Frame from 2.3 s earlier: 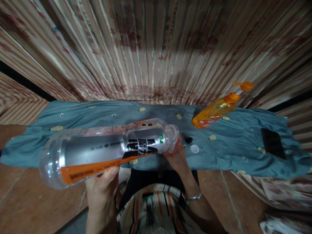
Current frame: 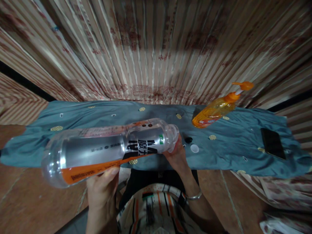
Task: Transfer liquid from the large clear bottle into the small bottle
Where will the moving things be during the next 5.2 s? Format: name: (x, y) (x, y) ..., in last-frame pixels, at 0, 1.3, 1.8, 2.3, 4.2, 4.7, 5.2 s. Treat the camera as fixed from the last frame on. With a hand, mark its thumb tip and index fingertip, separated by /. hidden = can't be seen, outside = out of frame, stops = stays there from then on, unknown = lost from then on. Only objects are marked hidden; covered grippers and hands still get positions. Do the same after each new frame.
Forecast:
large clear bottle with silver and orange label: (109, 150) hidden hidden (112, 147) (114, 144) (114, 144) (112, 144)

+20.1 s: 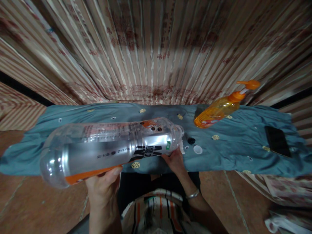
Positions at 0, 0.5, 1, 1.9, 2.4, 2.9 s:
right hand: (160, 150)/(166, 139) (160, 150)/(166, 139) (160, 150)/(167, 138) (160, 150)/(167, 138) (160, 150)/(168, 137) (159, 152)/(181, 130)

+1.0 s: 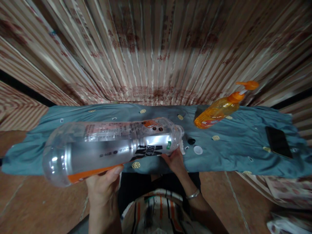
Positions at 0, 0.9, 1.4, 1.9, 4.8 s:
right hand: (161, 150)/(168, 139) (161, 150)/(167, 139) (160, 150)/(168, 137) (160, 152)/(181, 130) (173, 141)/(174, 123)

